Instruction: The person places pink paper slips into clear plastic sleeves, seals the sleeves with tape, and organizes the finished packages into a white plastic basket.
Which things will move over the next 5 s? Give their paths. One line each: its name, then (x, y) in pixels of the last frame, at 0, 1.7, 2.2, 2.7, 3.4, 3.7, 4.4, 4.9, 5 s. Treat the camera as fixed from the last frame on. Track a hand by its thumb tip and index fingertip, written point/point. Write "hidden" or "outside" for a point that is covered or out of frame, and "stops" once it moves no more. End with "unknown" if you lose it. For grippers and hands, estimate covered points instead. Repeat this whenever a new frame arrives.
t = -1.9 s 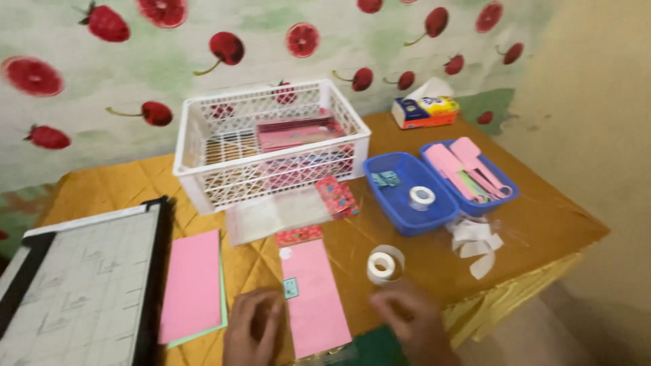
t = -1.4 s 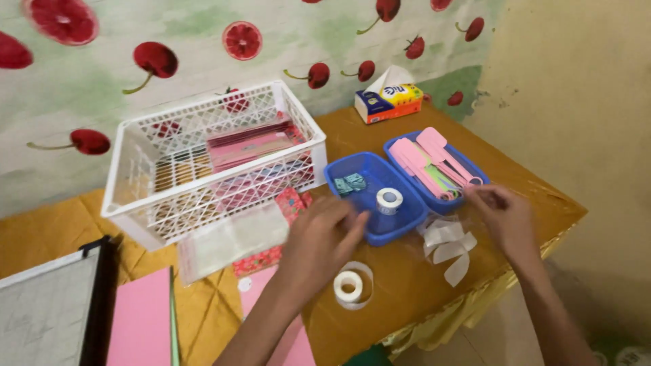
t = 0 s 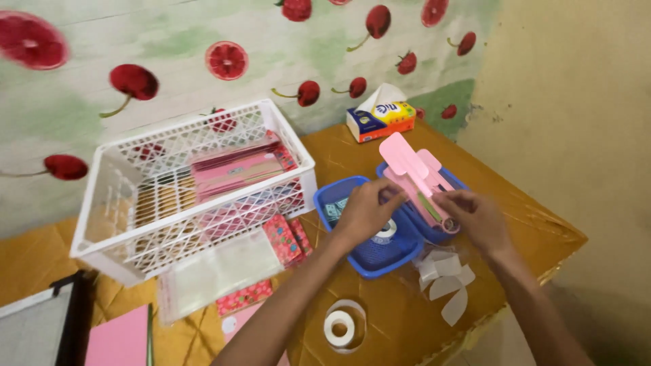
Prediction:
pink plastic spatula: (419, 182) hidden hidden outside (306, 360) (302, 359) (290, 363) outside outside
clear sleeve with pink paper and red floral header: (247, 325) (264, 359) outside outside outside outside (277, 352) (265, 359) (268, 356)
left hand: (407, 194)/(404, 197) outside outside outside outside outside outside outside outside

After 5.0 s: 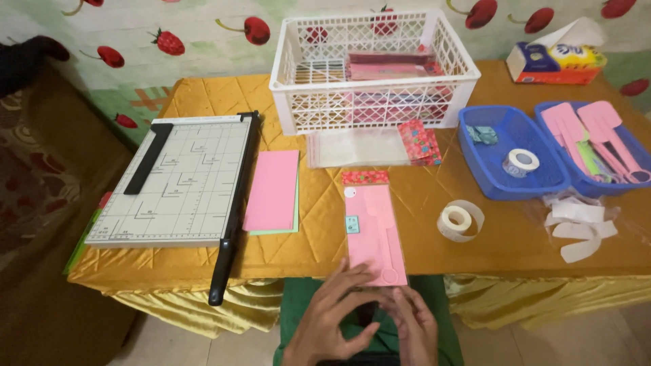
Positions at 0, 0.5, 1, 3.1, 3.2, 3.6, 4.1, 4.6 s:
left hand: (379, 319)/(383, 295) (376, 295)/(377, 296) (393, 291)/(395, 290) unknown
right hand: (397, 294)/(394, 287) (404, 293)/(401, 285) (416, 287)/(406, 285) unknown

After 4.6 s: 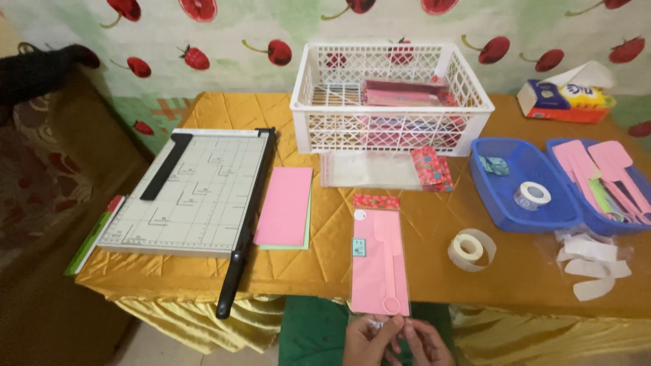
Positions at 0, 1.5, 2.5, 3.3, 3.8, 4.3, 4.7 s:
thin clear adhesive backing strip: hidden hidden (408, 342) (403, 344) (392, 360) (396, 353) hidden
left hand: (402, 316)/(400, 338) (409, 322)/(402, 312) (410, 318)/(407, 328) (395, 316)/(397, 322) (402, 314)/(404, 316) (390, 302)/(402, 328) (386, 311)/(385, 319)
right hand: (408, 330)/(403, 325) (417, 342)/(416, 338) (415, 352)/(414, 348) (413, 358)/(413, 355) outside (423, 356)/(419, 352) unknown

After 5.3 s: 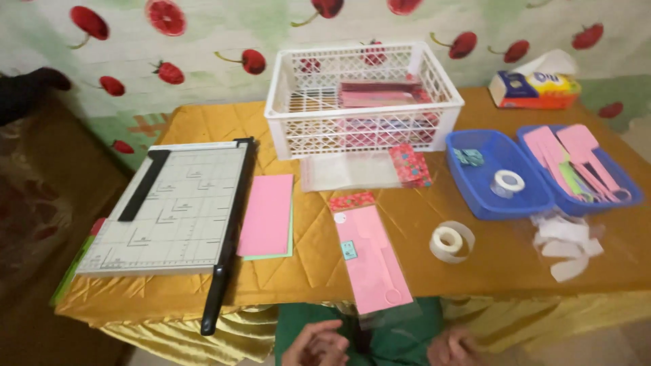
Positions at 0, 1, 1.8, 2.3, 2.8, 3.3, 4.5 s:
pink plastic spatula: (380, 252) (380, 252) (380, 252) (380, 252) (382, 264) (390, 272) (381, 267)
clear sleeve with pink paper and red floral header: (369, 252) (369, 252) (369, 252) (369, 252) (372, 261) (381, 266) (372, 263)
thin clear adhesive backing strip: hidden (564, 276) (571, 212) hidden hidden hidden hidden
left hand: (346, 340)/(341, 325) (575, 279)/(576, 273) (389, 343)/(395, 318) (342, 312)/(331, 315) (367, 322)/(352, 305) (342, 313)/(360, 310) (353, 327)/(347, 313)
right hand: (453, 341)/(453, 347) (562, 281)/(557, 273) (570, 214)/(576, 197) (427, 305)/(422, 313) (403, 338)/(396, 318) (395, 290)/(395, 275) (402, 334)/(413, 301)

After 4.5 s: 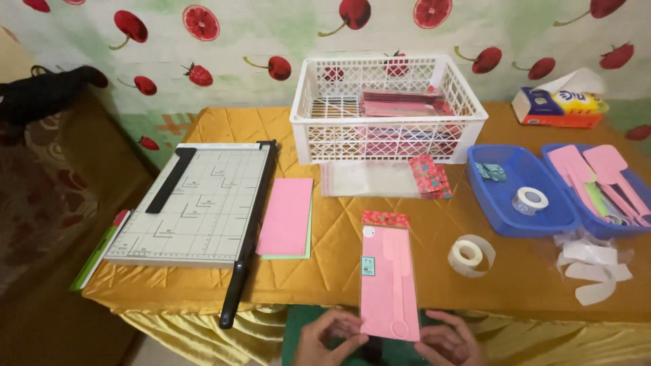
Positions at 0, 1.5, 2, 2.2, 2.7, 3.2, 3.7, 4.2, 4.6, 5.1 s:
left hand: (368, 338)/(362, 323) outside/(366, 333) (357, 341)/(364, 335) (356, 343)/(362, 334) (359, 340)/(359, 334) (345, 346)/(352, 325) (386, 335)/(385, 332) (391, 347)/(382, 320) (375, 325)/(375, 320) (383, 338)/(368, 302)
right hand: (414, 349)/(427, 316) (426, 351)/(417, 336) (422, 348)/(415, 340) (419, 347)/(413, 340) (416, 329)/(414, 338) (444, 357)/(443, 322) (413, 337)/(404, 334) (410, 337)/(401, 326) (409, 342)/(406, 337) (400, 330)/(400, 318)

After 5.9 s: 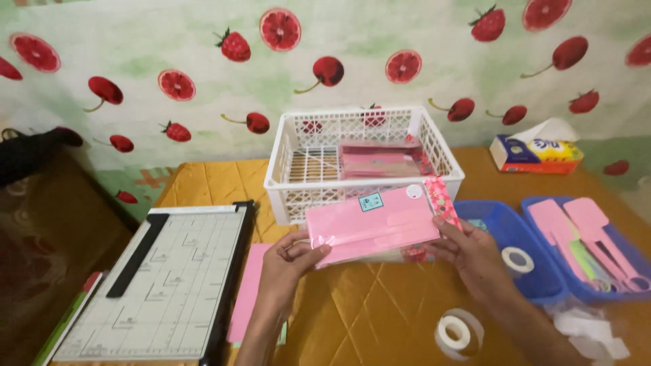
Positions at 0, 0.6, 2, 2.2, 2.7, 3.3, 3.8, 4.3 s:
pink plastic spatula: (374, 237) (376, 163) stops
clear sleeve with pink paper and red floral header: (379, 223) (384, 158) (382, 160) stops
empty clear sleeve with red floral header: (387, 256) (387, 256) (387, 256) (387, 256) (387, 256) (387, 256) (363, 232) (362, 233)
left hand: (327, 249)/(316, 234) (337, 169)/(329, 168) (346, 164)/(345, 167) (352, 166)/(347, 170) (355, 160)/(348, 171) (339, 174)/(334, 188) (329, 252)/(330, 254) (336, 255)/(335, 258)
right hand: (437, 222)/(430, 220) (434, 172)/(455, 135) (414, 175)/(406, 168) (411, 178)/(407, 170) (409, 178)/(407, 170) (374, 212)/(372, 211) (362, 252)/(352, 250) (372, 251)/(366, 253)

